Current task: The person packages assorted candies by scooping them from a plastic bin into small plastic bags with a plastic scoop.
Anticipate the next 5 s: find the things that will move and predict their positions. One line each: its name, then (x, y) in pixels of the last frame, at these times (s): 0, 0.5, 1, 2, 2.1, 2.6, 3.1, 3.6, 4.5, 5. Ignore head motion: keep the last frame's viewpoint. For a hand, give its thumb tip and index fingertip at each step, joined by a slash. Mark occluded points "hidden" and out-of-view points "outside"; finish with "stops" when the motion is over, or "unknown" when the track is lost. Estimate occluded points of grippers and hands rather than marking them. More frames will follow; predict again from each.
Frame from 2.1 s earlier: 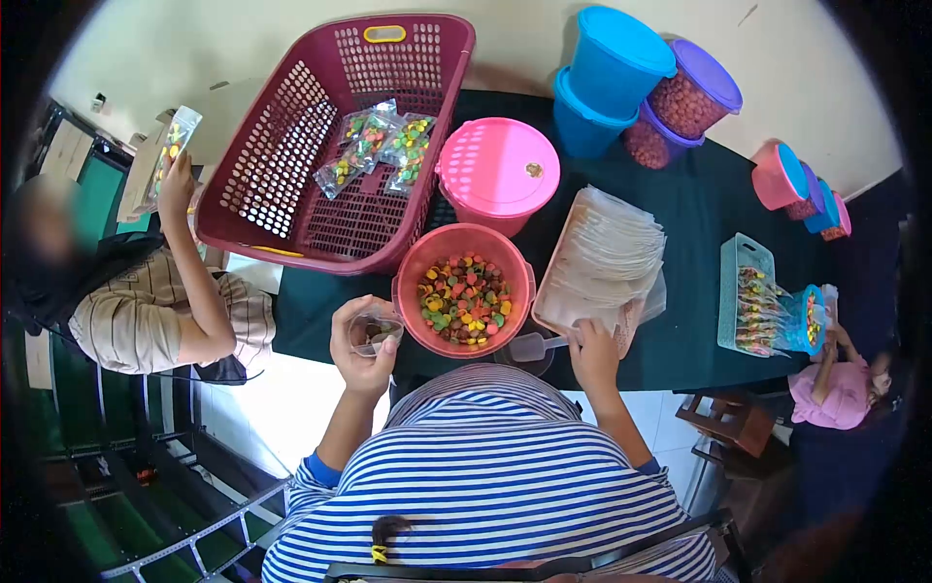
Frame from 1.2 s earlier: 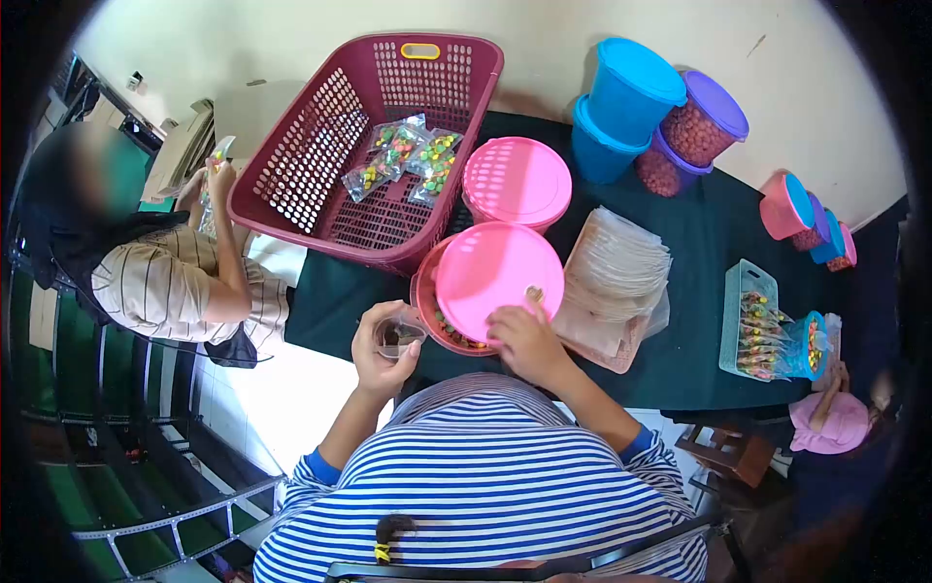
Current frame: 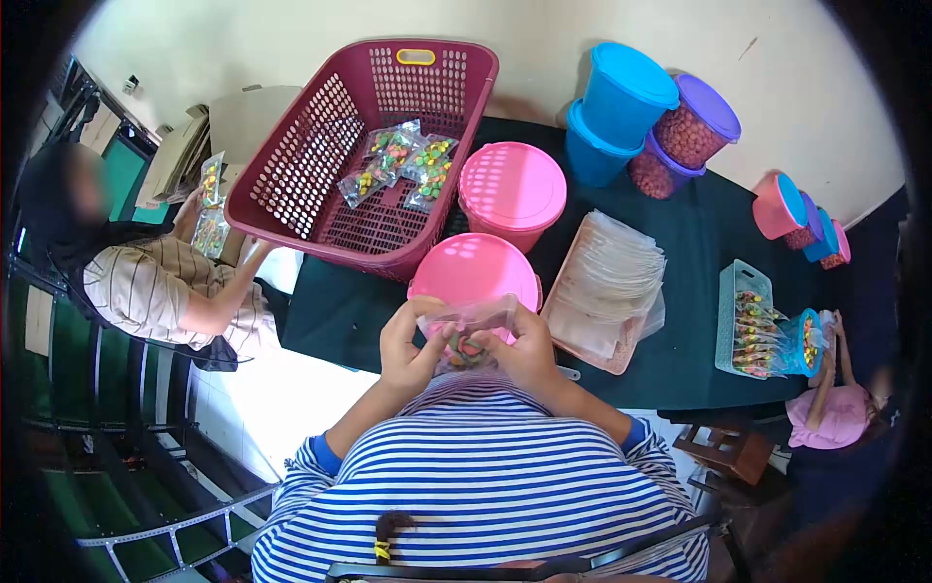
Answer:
left hand: (452, 329)/(447, 312) (438, 316)/(438, 314) (450, 325)/(446, 316) (466, 327)/(463, 322) (468, 328)/(465, 323) (467, 330)/(462, 323) (464, 331)/(457, 325) (459, 331)/(453, 325) (474, 331)/(463, 322) (460, 323)/(452, 322)
right hand: (468, 339)/(473, 314) (494, 313)/(489, 311) (495, 316)/(493, 315) (470, 333)/(478, 322) (471, 333)/(480, 322) (472, 330)/(482, 320) (476, 322)/(486, 315) (483, 314)/(492, 307) (476, 329)/(481, 319) (482, 320)/(487, 316)

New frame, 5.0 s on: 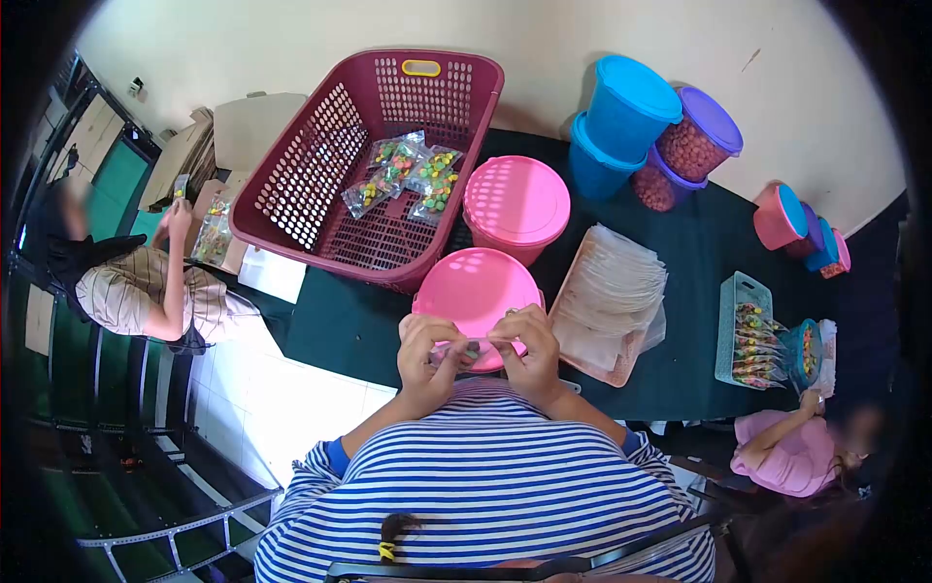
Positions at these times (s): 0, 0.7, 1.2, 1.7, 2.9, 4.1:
left hand: (467, 343)/(459, 341) (451, 336)/(441, 332) (444, 334)/(435, 333) (439, 333)/(432, 334) (481, 352)/(492, 326) (472, 354)/(479, 344)

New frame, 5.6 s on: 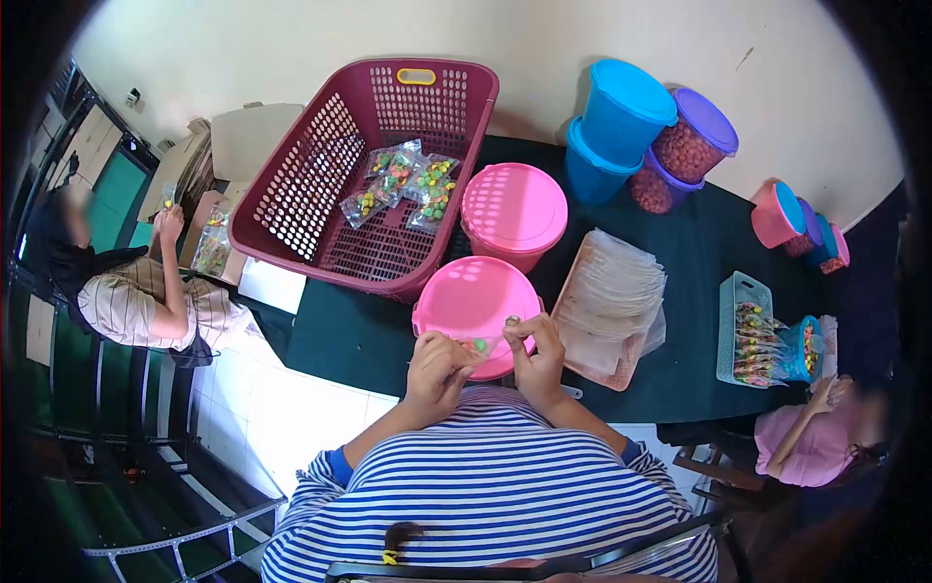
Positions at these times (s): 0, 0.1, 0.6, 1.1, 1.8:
left hand: (477, 369)/(473, 363) (476, 368)/(472, 362) (475, 368)/(473, 362) (476, 368)/(471, 361) (443, 339)/(451, 334)
right hand: (505, 333)/(511, 331) (506, 333)/(511, 330) (508, 331)/(513, 330) (513, 328)/(514, 327) (505, 346)/(524, 298)

